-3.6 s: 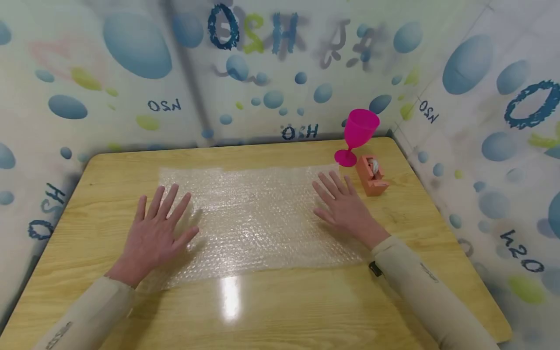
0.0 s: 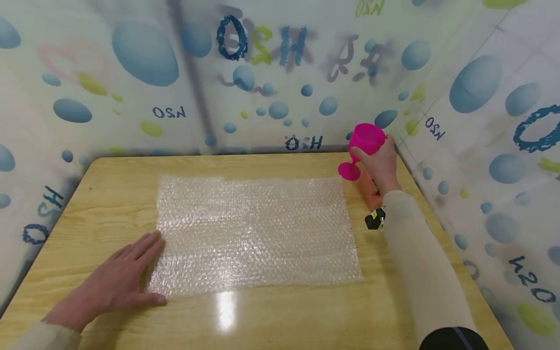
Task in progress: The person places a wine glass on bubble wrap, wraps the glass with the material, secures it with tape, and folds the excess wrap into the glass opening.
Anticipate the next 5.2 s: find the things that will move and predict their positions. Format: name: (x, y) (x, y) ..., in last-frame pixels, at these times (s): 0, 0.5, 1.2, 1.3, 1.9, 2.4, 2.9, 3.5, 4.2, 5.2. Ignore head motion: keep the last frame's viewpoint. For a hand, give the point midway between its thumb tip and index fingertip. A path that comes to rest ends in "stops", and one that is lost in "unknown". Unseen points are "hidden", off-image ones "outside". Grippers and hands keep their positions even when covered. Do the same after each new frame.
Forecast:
pink plastic wine glass: (361, 149) (362, 149) (363, 144) (364, 142) (367, 142) (364, 150) (361, 159) (353, 166) (344, 171) (315, 178)
right hand: (365, 139) (365, 139) (367, 134) (367, 133) (370, 131) (369, 136) (365, 144) (356, 154) (347, 159) (318, 166)

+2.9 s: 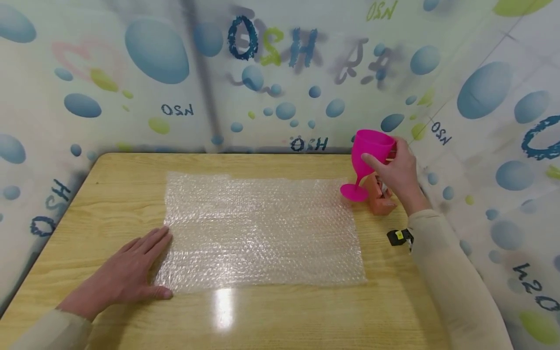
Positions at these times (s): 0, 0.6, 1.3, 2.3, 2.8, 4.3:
pink plastic wine glass: (367, 161) (359, 168) (350, 173) (323, 179) (312, 181) (262, 193)
right hand: (372, 146) (363, 156) (354, 161) (325, 168) (313, 170) (262, 182)

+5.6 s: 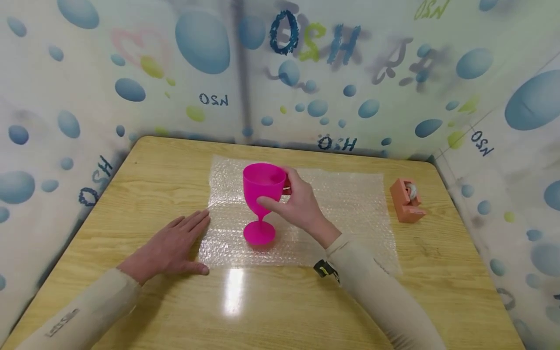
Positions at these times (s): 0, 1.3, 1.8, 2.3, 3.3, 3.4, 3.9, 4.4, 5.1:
pink plastic wine glass: (263, 198) (239, 207) (231, 213) (227, 217) stops
right hand: (261, 184) (240, 189) (232, 194) (226, 198) (221, 204) stops

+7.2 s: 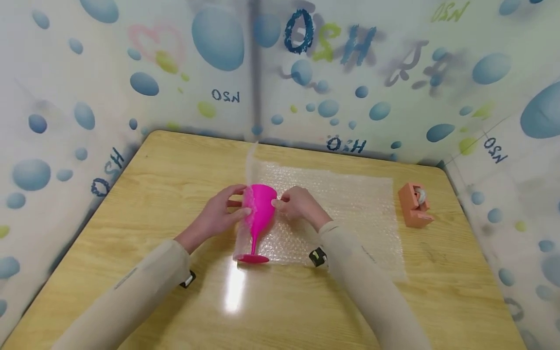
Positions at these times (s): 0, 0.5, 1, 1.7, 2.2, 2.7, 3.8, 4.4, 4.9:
pink plastic wine glass: (258, 218) (262, 217) (265, 218) (271, 218) (275, 219) (277, 219) (282, 219) stops
left hand: (244, 199) (251, 198) (256, 197) (269, 196) (275, 197) (280, 198) (276, 194) (278, 199) (279, 199)
right hand: (272, 207) (276, 207) (282, 207) (286, 208) (284, 208) (288, 208) (291, 209) (303, 208) (302, 210)

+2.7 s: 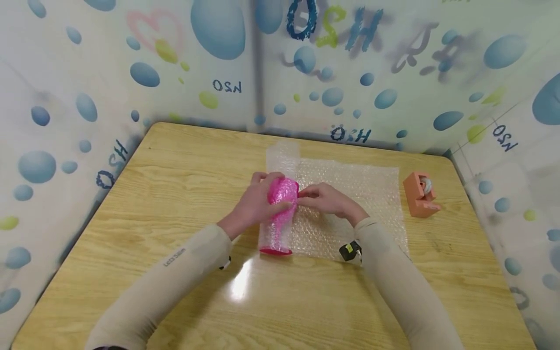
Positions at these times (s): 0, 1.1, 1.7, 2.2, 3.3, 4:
right hand: (291, 200) (295, 200) (306, 200) (306, 202) (307, 201) (304, 204)

